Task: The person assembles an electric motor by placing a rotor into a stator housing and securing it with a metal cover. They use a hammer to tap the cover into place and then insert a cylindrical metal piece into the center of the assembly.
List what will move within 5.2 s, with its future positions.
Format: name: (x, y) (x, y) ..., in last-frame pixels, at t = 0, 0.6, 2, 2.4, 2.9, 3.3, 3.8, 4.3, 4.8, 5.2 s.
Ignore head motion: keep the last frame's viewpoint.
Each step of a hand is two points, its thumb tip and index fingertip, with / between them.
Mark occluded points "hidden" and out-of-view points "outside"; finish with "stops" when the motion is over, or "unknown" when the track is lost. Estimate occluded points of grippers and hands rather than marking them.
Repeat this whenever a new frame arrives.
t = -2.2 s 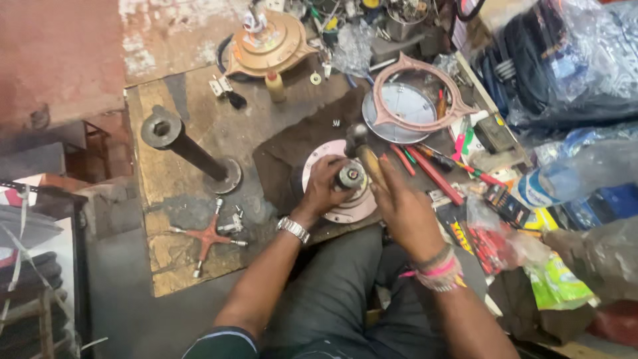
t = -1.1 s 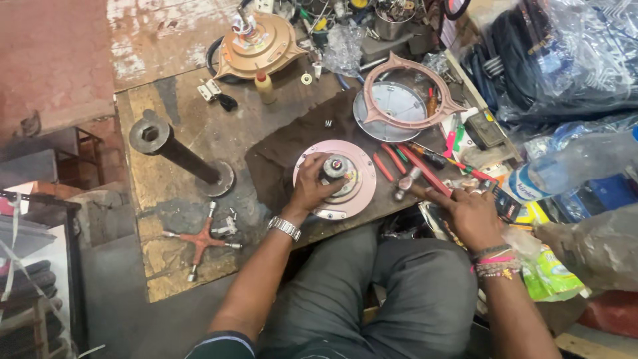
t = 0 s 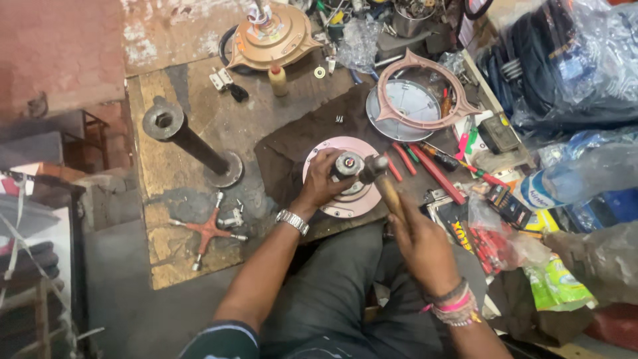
wooden-handled hammer: (389, 194) (418, 190) (448, 201) stops
short hollow metal cylinder: (347, 166) (347, 165) (268, 147) (274, 155) stops
pink motor housing with copper windings: (343, 179) (343, 179) (343, 179) (341, 176) (341, 163) (342, 156) (346, 137) (354, 159) (363, 161) (360, 164)
left hand: (355, 179)/(347, 152) (353, 180)/(343, 154) (280, 152)/(258, 141) (326, 202)/(293, 166) (322, 197)/(321, 179) (328, 172)/(329, 157) (318, 110)/(311, 119) (301, 141)/(306, 149) (324, 154)/(316, 146) (313, 160)/(313, 154)
right hand: (391, 216)/(402, 186) (420, 214)/(427, 185) (377, 170)/(382, 158) (369, 175)/(384, 166) (373, 162)/(373, 156) (379, 154)/(385, 148) (381, 150)/(393, 141) (376, 167)/(379, 146) (380, 168)/(386, 144) (378, 171)/(387, 143)

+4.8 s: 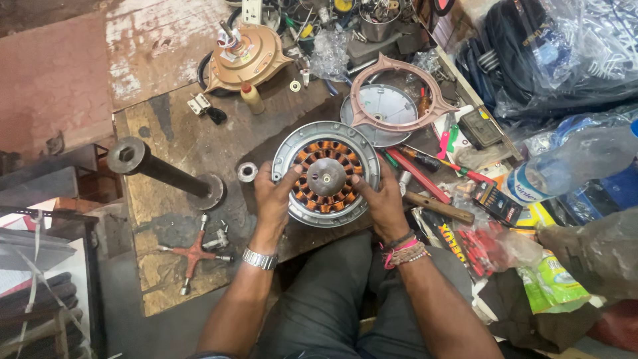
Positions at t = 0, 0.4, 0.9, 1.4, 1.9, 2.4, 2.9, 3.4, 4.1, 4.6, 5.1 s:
pink motor housing with copper windings: (326, 175) (325, 177) (324, 180) (323, 178) (327, 179) (325, 180) (326, 179) (326, 178) (308, 182) (302, 170) (301, 174)
left hand: (297, 169)/(291, 161) (291, 174)/(292, 168) (279, 165)/(291, 166) (290, 165)/(291, 167) (291, 172)/(295, 166) (284, 167)/(293, 173) (279, 164)/(290, 171) (279, 166)/(292, 172) (282, 163)/(282, 174) (285, 137)/(278, 148) (282, 143)/(277, 144)
right hand: (352, 178)/(360, 153) (351, 182)/(360, 152) (350, 185)/(356, 155) (349, 185)/(355, 155) (380, 164)/(361, 159) (379, 165)/(359, 159) (381, 165)/(362, 157) (382, 167)/(364, 160) (355, 167)/(354, 162) (351, 169)/(355, 168) (367, 162)/(372, 152)

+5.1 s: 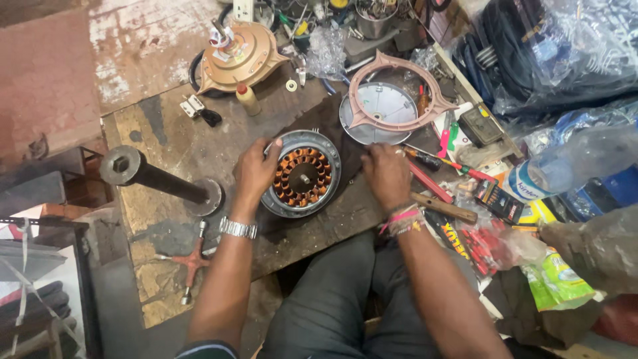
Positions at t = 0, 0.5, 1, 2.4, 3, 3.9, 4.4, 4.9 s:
pink motor housing with copper windings: (300, 174) (286, 180) (264, 183) stops
pink three-pointed ring: (396, 95) (392, 91) (405, 86) (495, 89) (344, 137) (360, 164) (341, 157) (342, 175)
round grey ribbed motor cover: (378, 115) (378, 115) (378, 115) (378, 89) (349, 131) (361, 164) (341, 156) (340, 175)
left hand: (278, 141)/(273, 142) (259, 153)/(252, 143) (359, 166)/(347, 151) (348, 99)/(343, 92) (310, 149)/(307, 136) (285, 151)/(315, 138) (303, 149)/(350, 137) (294, 150)/(343, 140)
right hand: (365, 159)/(370, 149) (389, 138)/(384, 118) (396, 127)/(397, 110) (428, 150)/(433, 125) (339, 193)/(326, 174) (410, 149)/(416, 132) (393, 151)/(400, 137) (404, 144)/(402, 129)

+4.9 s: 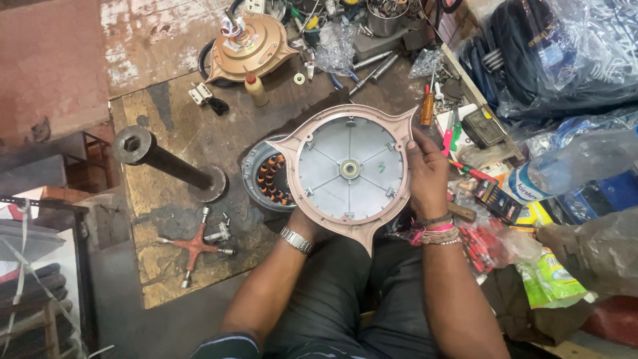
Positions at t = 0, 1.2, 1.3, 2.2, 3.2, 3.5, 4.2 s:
round grey ribbed motor cover: (349, 170) (356, 188) (357, 191) (356, 184) (345, 171) (344, 164) (353, 159)
left hand: (304, 144)/(352, 136) (304, 153)/(347, 147) (303, 154)/(345, 147) (314, 156)/(354, 150) (305, 154)/(337, 145) (316, 156)/(347, 147) (303, 155)/(315, 147)

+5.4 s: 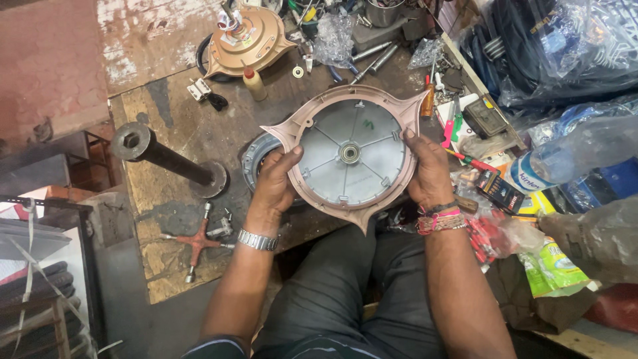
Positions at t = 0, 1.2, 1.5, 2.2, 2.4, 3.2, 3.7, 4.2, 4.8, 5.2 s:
short hollow metal cylinder: hidden hidden hidden (246, 157) (246, 157) (247, 156) (226, 141) stops
pink motor housing with copper windings: (261, 163) (261, 163) (261, 163) (294, 165) (300, 159) (293, 163) (293, 163) (301, 162) (300, 165) (297, 172)
pink three-pointed ring: (351, 152) (377, 154) hidden hidden hidden hidden hidden hidden hidden hidden
round grey ribbed motor cover: (349, 153) (376, 154) hidden hidden hidden hidden hidden hidden hidden hidden
left hand: (297, 150)/(308, 144) (321, 144)/(325, 144) (305, 138)/(308, 129) (227, 144)/(235, 151) (237, 144)/(241, 147) (265, 164)/(245, 148) (235, 142)/(216, 127) (262, 141)/(266, 149) (277, 155)/(290, 157) (279, 161)/(292, 159)

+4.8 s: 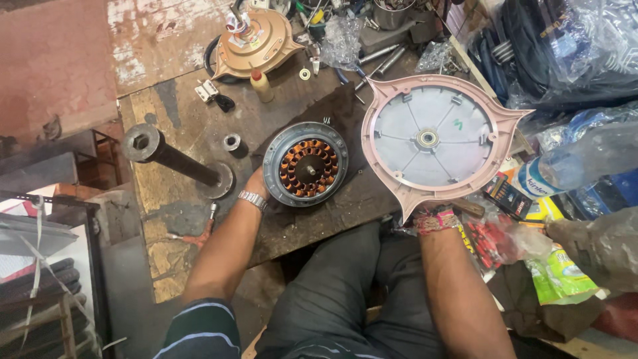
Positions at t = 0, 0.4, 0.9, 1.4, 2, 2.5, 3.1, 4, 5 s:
pink motor housing with copper windings: (305, 165) (302, 172) (232, 218) (213, 202) (225, 192) (269, 183) (275, 193) (305, 159) (376, 187)
left hand: (283, 155)/(296, 157) (284, 161)/(298, 159) (246, 229)/(264, 220) (227, 209)/(250, 197) (214, 181)/(242, 164) (237, 192)/(268, 178) (238, 196)/(274, 181) (266, 151)/(276, 134) (336, 153)/(328, 132)

